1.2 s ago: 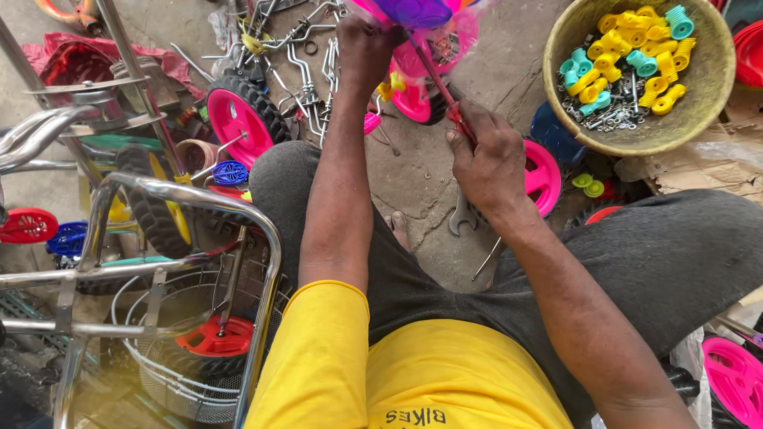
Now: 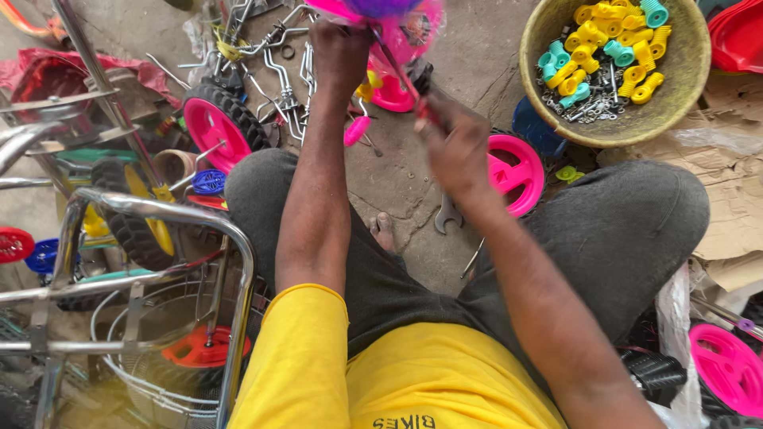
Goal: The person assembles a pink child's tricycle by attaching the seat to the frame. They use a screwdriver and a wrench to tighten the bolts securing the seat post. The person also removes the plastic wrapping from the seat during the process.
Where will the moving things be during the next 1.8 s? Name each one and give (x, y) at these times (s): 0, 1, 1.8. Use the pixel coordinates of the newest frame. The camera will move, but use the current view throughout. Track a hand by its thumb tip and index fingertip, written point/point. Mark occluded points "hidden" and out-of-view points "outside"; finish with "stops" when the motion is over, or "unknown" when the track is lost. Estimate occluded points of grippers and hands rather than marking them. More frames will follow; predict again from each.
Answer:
red-handled screwdriver: (420, 102) (416, 99) (435, 109)
pink and purple plastic-wrapped tricycle assembly: (381, 17) outside (391, 24)
left hand: (370, 20)/(371, 25) (369, 17)/(372, 29) (372, 27)/(362, 39)
right hand: (420, 119)/(429, 92) (421, 124)/(432, 96) (441, 128)/(439, 105)

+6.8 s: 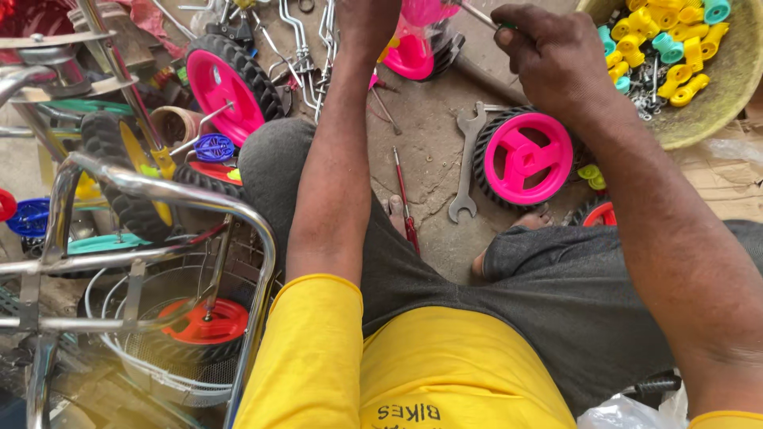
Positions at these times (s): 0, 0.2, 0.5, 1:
dark-handled steel screwdriver: (495, 25) (492, 27) (489, 16) (474, 24)
pink and purple plastic-wrapped tricycle assembly: hidden (422, 2) outside outside
right hand: (501, 35)/(498, 16) (498, 38)/(494, 20) (497, 34)/(492, 24) (482, 33)/(471, 30)

